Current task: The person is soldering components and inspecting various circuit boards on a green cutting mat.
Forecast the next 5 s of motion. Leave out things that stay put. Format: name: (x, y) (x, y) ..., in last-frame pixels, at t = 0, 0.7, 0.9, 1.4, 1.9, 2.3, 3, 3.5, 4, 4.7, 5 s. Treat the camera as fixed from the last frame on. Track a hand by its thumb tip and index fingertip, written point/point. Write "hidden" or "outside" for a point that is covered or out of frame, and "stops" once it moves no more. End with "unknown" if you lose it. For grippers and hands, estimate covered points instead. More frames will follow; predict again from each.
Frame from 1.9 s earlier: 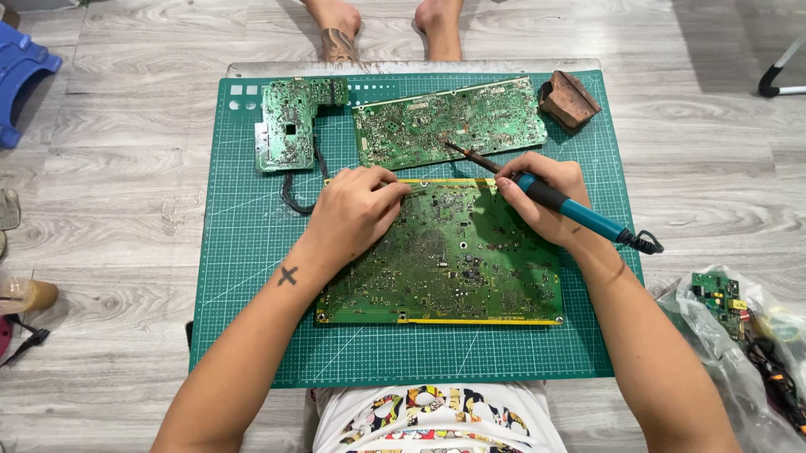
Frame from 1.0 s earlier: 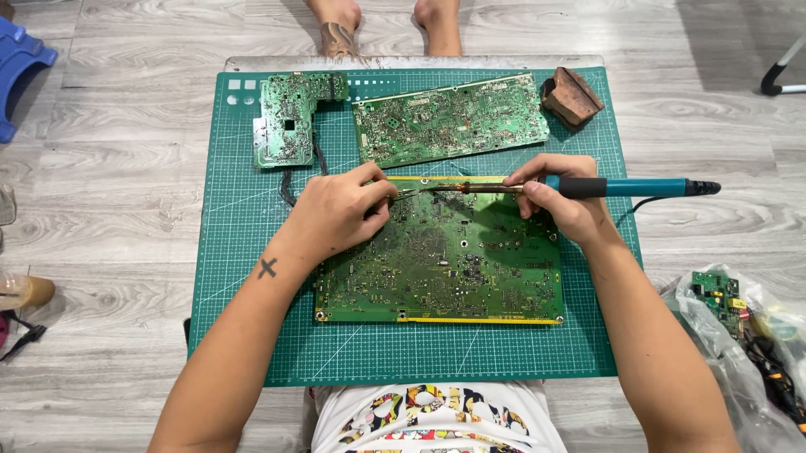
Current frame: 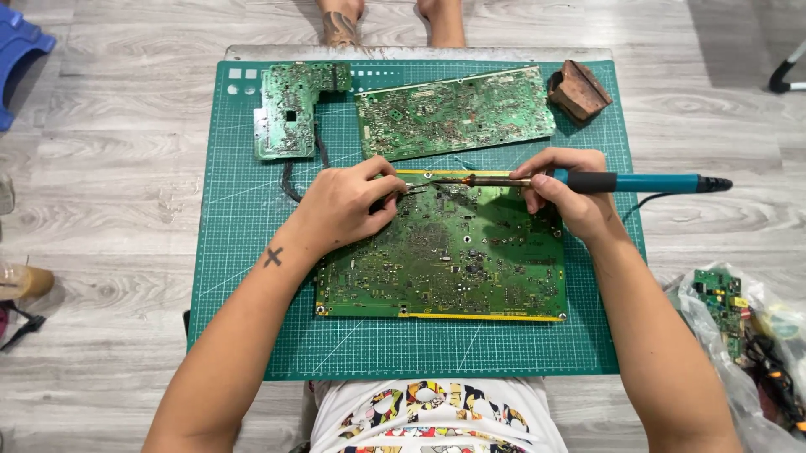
left hand: (393, 202)/(398, 192) (403, 197)/(405, 187) (403, 196)/(407, 187) (405, 194)/(409, 190) (405, 195)/(403, 189) (403, 194)/(403, 187) (398, 194)/(409, 186) (394, 194)/(413, 186) (397, 191)/(400, 176) (402, 192)/(406, 179) (409, 193)/(408, 183)

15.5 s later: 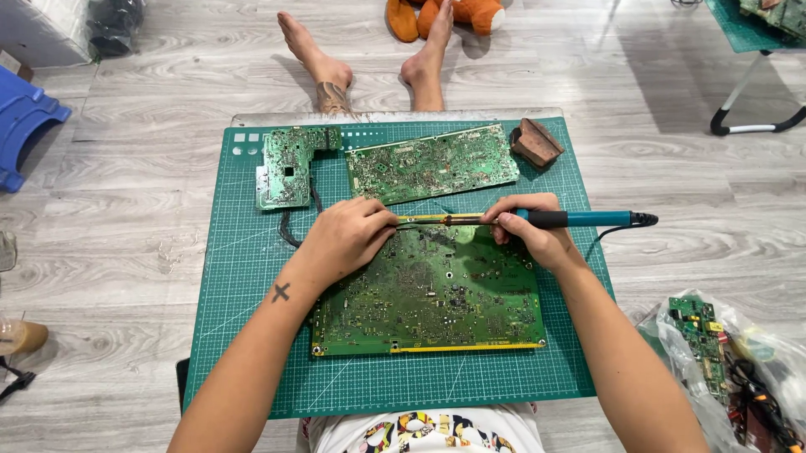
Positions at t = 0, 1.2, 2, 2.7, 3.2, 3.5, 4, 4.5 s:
thin metal tweezers: (397, 226) (380, 225) stops
left hand: (395, 233)/(393, 224) (375, 229)/(378, 220) (379, 228)/(379, 220) (379, 230)/(379, 223) (381, 229)/(380, 224) (376, 223)/(375, 218) (380, 229)/(380, 223) (382, 226)/(379, 220)

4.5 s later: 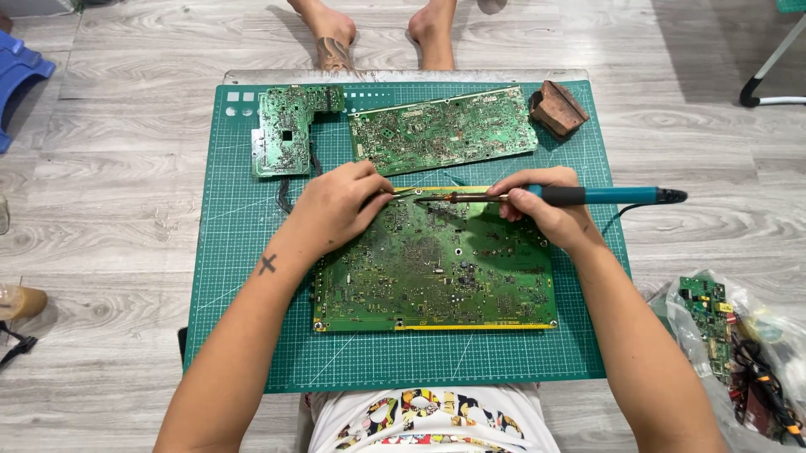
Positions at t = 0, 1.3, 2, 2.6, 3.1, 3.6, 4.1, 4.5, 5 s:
right hand: (513, 195)/(495, 194) (532, 184)/(509, 186) (534, 183)/(510, 184) (515, 193)/(498, 192) (513, 192)/(497, 193) (513, 192)/(497, 193) (511, 193)/(494, 193) (519, 187)/(502, 189) (519, 188)/(501, 189)

